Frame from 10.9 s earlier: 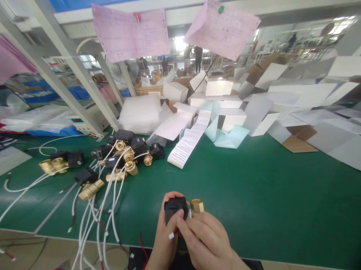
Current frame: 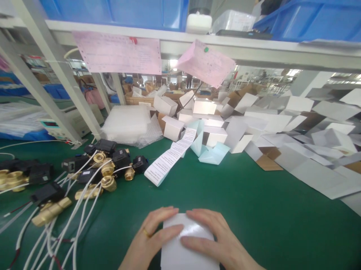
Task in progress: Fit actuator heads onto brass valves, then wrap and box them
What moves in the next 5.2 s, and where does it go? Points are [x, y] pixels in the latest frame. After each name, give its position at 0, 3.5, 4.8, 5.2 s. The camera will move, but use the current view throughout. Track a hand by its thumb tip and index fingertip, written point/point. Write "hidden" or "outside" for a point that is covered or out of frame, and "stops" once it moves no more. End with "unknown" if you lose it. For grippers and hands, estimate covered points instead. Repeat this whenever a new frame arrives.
brass valve with black actuator head and blue knob: [103, 151] [103, 151] [145, 212] [179, 226]

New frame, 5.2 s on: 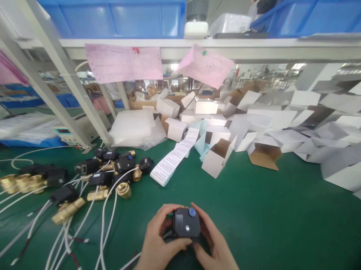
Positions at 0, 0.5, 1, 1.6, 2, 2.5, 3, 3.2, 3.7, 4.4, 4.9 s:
brass valve with black actuator head and blue knob: [186, 224] [184, 245] [185, 252] [184, 247] [185, 247] [185, 242] [184, 238] [184, 232] [187, 240] stops
left hand: [183, 240]/[181, 210] [186, 259]/[189, 226] outside/[189, 231] outside/[188, 227] [182, 237]/[189, 228] [191, 248]/[187, 228] [191, 249]/[186, 218] [193, 254]/[183, 209] [182, 230]/[187, 215] [179, 222]/[187, 216] [178, 216]/[186, 210]
right hand: [193, 240]/[192, 209] [191, 258]/[192, 252] [195, 261]/[199, 263] [195, 261]/[197, 261] [192, 258]/[196, 260] [193, 260]/[196, 257] [190, 258]/[196, 255] [192, 254]/[196, 246] [191, 248]/[190, 219] [181, 235]/[186, 217] [191, 238]/[190, 212]

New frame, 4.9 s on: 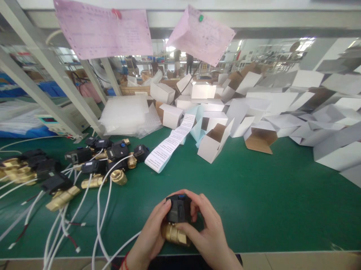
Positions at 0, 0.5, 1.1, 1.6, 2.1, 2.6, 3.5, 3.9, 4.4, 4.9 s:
brass valve with black actuator head and blue knob: [178, 218] [170, 233] [169, 232] [171, 231] [174, 229] [176, 217] [174, 214] [175, 219] [152, 229] [157, 218]
left hand: [171, 199]/[180, 193] [163, 203]/[179, 212] [161, 202]/[176, 215] [164, 201]/[178, 211] [167, 201]/[180, 206] [170, 198]/[175, 194] [165, 193]/[169, 193] [158, 196]/[167, 192] [144, 198]/[165, 198] [149, 200]/[166, 199]
right hand: [184, 218]/[183, 194] [175, 231]/[171, 210] [171, 229]/[169, 209] [177, 227]/[173, 208] [182, 224]/[175, 206] [182, 222]/[185, 200] [185, 226]/[179, 217] [181, 219]/[186, 230] outside/[165, 235] unknown

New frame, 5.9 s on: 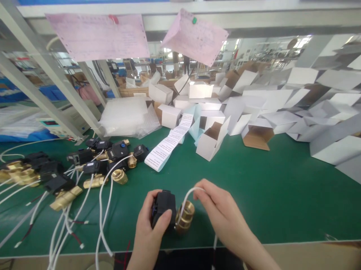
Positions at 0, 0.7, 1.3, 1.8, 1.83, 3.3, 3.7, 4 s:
brass valve with black actuator head and blue knob: [173, 211] [168, 219] [171, 207] [170, 211] [170, 211] [168, 211] [170, 211] [172, 210]
left hand: [167, 204]/[161, 196] [152, 193]/[163, 194] [154, 193]/[159, 194] [159, 198]/[159, 197] [160, 199]/[160, 198] [157, 201]/[157, 199] [164, 203]/[160, 200] [165, 203]/[161, 199]
right hand: [194, 193]/[197, 212] [181, 223]/[175, 228] [181, 230]/[176, 239] [176, 216]/[175, 227] [176, 215]/[176, 226] [178, 216]/[180, 229] [180, 211]/[183, 222] [182, 210]/[183, 221]

